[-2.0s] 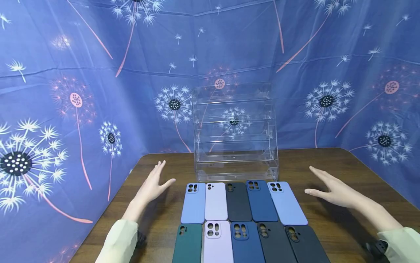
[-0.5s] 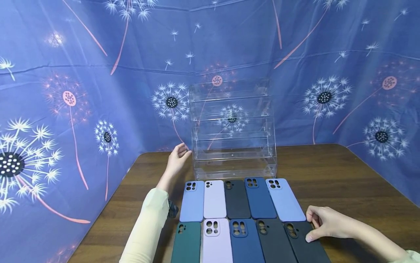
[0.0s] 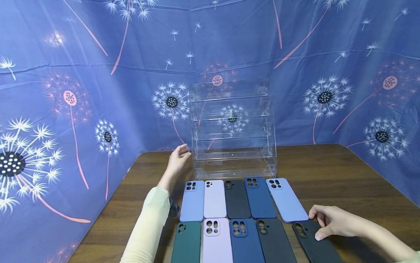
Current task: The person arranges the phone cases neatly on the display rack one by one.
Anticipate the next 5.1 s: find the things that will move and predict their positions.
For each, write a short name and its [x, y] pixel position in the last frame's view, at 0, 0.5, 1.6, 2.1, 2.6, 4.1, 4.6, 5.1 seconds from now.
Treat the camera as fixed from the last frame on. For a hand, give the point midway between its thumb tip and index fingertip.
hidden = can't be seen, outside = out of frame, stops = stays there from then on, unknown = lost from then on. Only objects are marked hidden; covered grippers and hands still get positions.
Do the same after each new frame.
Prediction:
black phone case: [316, 243] [323, 244] [335, 231] [333, 230] hidden [310, 191] [295, 170] [287, 148]
right hand: [320, 230] [320, 229] [327, 211] [327, 216] unknown

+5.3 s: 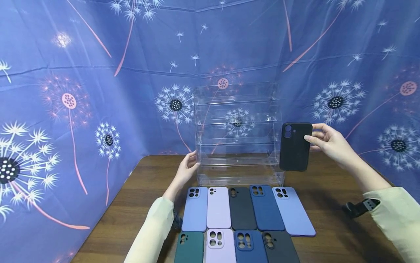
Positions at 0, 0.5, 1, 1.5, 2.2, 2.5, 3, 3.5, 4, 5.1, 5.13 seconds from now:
black phone case: [295, 147] [286, 120] [273, 110] [268, 93] [261, 80] [259, 74] [259, 69] [252, 76] [250, 78] stops
right hand: [312, 133] [304, 107] [291, 92] [287, 75] [279, 61] [277, 58] [277, 56] [268, 62] [265, 67] [263, 72] [263, 73]

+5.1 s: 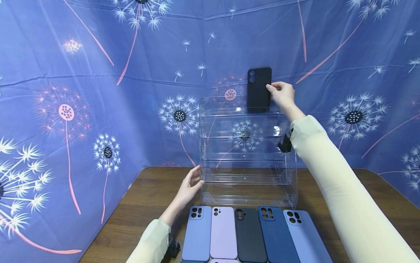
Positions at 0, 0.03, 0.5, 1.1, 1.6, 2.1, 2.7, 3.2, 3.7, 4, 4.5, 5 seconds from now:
right hand: [274, 83] [274, 83] [275, 84] [282, 81] [295, 90] [303, 103] [298, 137] [303, 178] [303, 219] [303, 246] outside outside

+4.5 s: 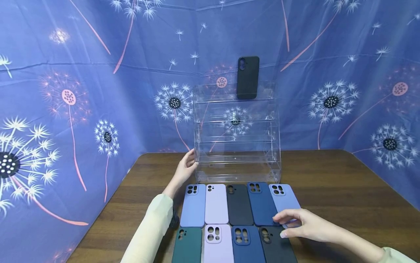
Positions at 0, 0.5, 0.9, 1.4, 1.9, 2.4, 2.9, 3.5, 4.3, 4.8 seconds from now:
black phone case: [278, 246] [278, 246] [278, 246] [280, 253] [283, 253] [286, 246] [284, 243] [281, 242] [281, 231] [279, 218]
right hand: [285, 228] [285, 237] [287, 240] [286, 247] [287, 249] [288, 229] [287, 220] [289, 218] [291, 208] [291, 195]

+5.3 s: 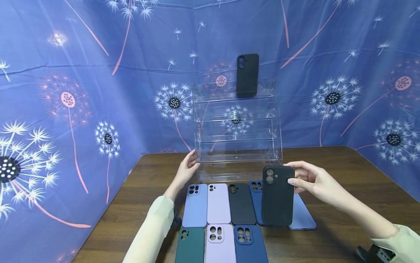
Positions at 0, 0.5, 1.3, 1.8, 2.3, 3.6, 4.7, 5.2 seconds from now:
black phone case: [278, 196] [274, 177] [265, 138] [248, 111] [238, 97] [226, 74] [218, 80] [216, 79]
right hand: [292, 174] [288, 155] [281, 117] [264, 92] [252, 76] [242, 55] [231, 60] [231, 66]

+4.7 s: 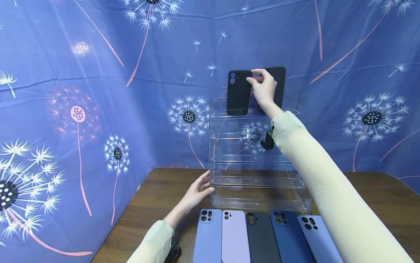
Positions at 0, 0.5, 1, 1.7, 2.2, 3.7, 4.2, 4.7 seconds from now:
right hand: [254, 72] [253, 78] [252, 84] [266, 88] [279, 96] [306, 142] [308, 172] [304, 208]

